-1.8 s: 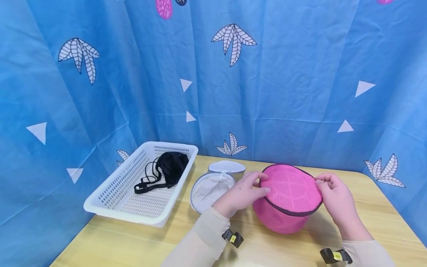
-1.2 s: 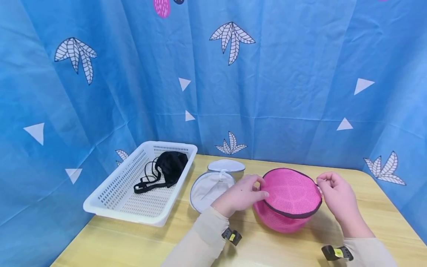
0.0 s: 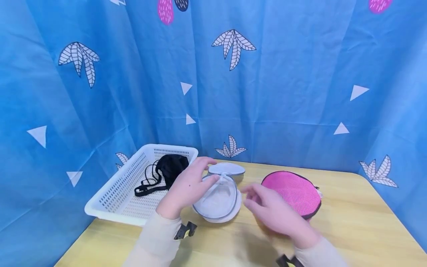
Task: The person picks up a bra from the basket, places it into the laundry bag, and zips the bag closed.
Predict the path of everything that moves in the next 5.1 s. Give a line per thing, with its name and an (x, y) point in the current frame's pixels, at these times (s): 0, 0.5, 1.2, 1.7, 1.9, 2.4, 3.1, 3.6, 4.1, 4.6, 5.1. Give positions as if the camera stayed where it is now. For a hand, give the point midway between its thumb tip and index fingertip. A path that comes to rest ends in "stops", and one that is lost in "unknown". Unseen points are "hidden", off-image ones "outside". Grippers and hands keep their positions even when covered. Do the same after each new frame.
black bra: (171, 168) (171, 168) (171, 168) (176, 167) (177, 169) (177, 173) (175, 163) (186, 143) (202, 138) (213, 139) (219, 150)
left hand: (215, 169) (197, 165) (169, 147) (173, 159) (173, 164) (169, 177) (166, 158) (171, 135) (186, 132) (201, 131) (208, 143)
right hand: (240, 196) (228, 185) stops

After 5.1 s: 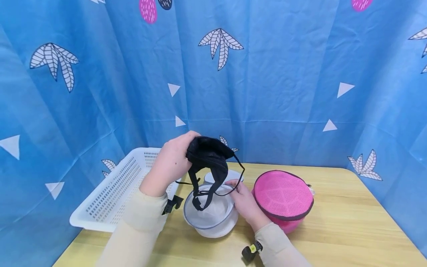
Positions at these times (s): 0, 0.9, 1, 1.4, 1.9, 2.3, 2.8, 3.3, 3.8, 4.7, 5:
black bra: (209, 155) (197, 179) (198, 181) (204, 192) (211, 200) (215, 204) (216, 213) (214, 205) (214, 202) (212, 190) (214, 192)
white mesh laundry bag: (211, 212) (213, 215) (213, 215) (214, 217) (216, 219) (218, 219) (222, 217) (219, 213) (219, 211) (213, 201) (215, 198)
left hand: (199, 146) (189, 169) (187, 170) (190, 177) (204, 181) (207, 186) (215, 196) (212, 179) (200, 188) (188, 171) (191, 169)
right hand: (225, 187) (226, 186) (226, 186) (226, 187) (224, 187) (225, 185) (226, 183) (229, 182) (231, 181) (234, 172) (233, 174)

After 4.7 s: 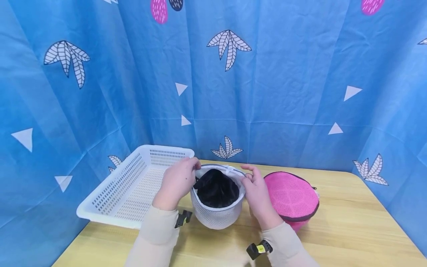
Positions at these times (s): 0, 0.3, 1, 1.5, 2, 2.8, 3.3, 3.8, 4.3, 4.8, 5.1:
black bra: (217, 189) (219, 192) (219, 192) (221, 193) (224, 203) (215, 200) (218, 203) (221, 206) (220, 205) (220, 207) (214, 218)
white mesh laundry bag: (218, 200) (220, 197) (222, 202) (222, 202) (225, 208) (220, 210) (220, 210) (223, 211) (222, 211) (220, 211) (224, 209)
left hand: (194, 169) (197, 168) (202, 174) (210, 173) (211, 173) (206, 171) (205, 168) (206, 165) (212, 168) (203, 178) (205, 181)

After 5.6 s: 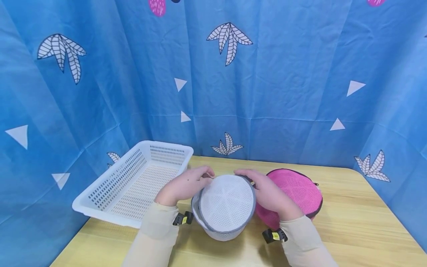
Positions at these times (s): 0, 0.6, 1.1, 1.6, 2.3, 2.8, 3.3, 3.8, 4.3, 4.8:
white mesh laundry bag: (225, 207) (229, 216) (231, 221) (230, 221) (229, 218) (227, 210) (233, 210) (238, 214) (236, 217) (234, 218)
left hand: (211, 179) (225, 189) (226, 192) (230, 190) (229, 188) (221, 180) (224, 179) (228, 183) (229, 186) (230, 187)
right hand: (235, 179) (233, 183) (229, 187) (234, 190) (234, 189) (240, 182) (243, 176) (241, 177) (236, 180) (234, 183)

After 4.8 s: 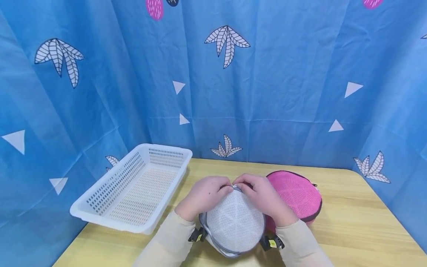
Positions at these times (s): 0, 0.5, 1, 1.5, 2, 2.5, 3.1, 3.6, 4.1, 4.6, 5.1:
white mesh laundry bag: (233, 221) (231, 221) (231, 221) (232, 219) (229, 219) (229, 205) (235, 219) (232, 225) (231, 225) (228, 220) (229, 216)
left hand: (229, 190) (227, 189) (227, 188) (229, 187) (225, 186) (217, 174) (224, 188) (229, 194) (228, 193) (222, 188) (219, 184)
right hand: (233, 186) (233, 187) (233, 187) (233, 186) (234, 185) (243, 177) (238, 182) (232, 188) (232, 189) (235, 186) (239, 181)

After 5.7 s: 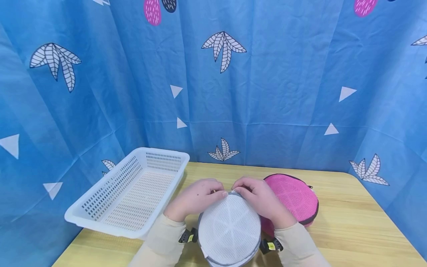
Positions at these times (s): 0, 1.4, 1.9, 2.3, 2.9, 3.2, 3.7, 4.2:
white mesh laundry bag: (229, 228) (225, 230) (222, 228) (223, 221) (230, 231) (229, 232) (226, 233) (220, 225)
left hand: (223, 196) (224, 196) (218, 193) (214, 190) (221, 201) (224, 204) (220, 204) (211, 195)

